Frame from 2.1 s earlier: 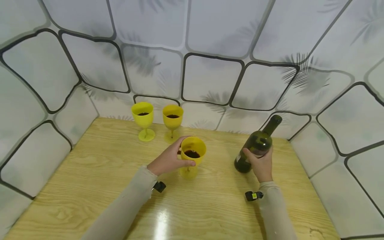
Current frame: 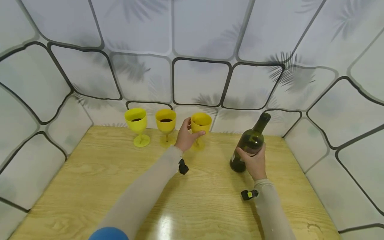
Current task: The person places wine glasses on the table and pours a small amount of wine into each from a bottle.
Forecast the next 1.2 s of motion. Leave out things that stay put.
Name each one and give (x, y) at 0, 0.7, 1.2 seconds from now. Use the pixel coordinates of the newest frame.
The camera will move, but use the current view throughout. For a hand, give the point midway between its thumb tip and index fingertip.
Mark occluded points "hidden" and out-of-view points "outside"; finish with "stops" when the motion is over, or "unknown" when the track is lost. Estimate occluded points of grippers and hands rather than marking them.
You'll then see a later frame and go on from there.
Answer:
left hand: (199, 124) (192, 136) (172, 148)

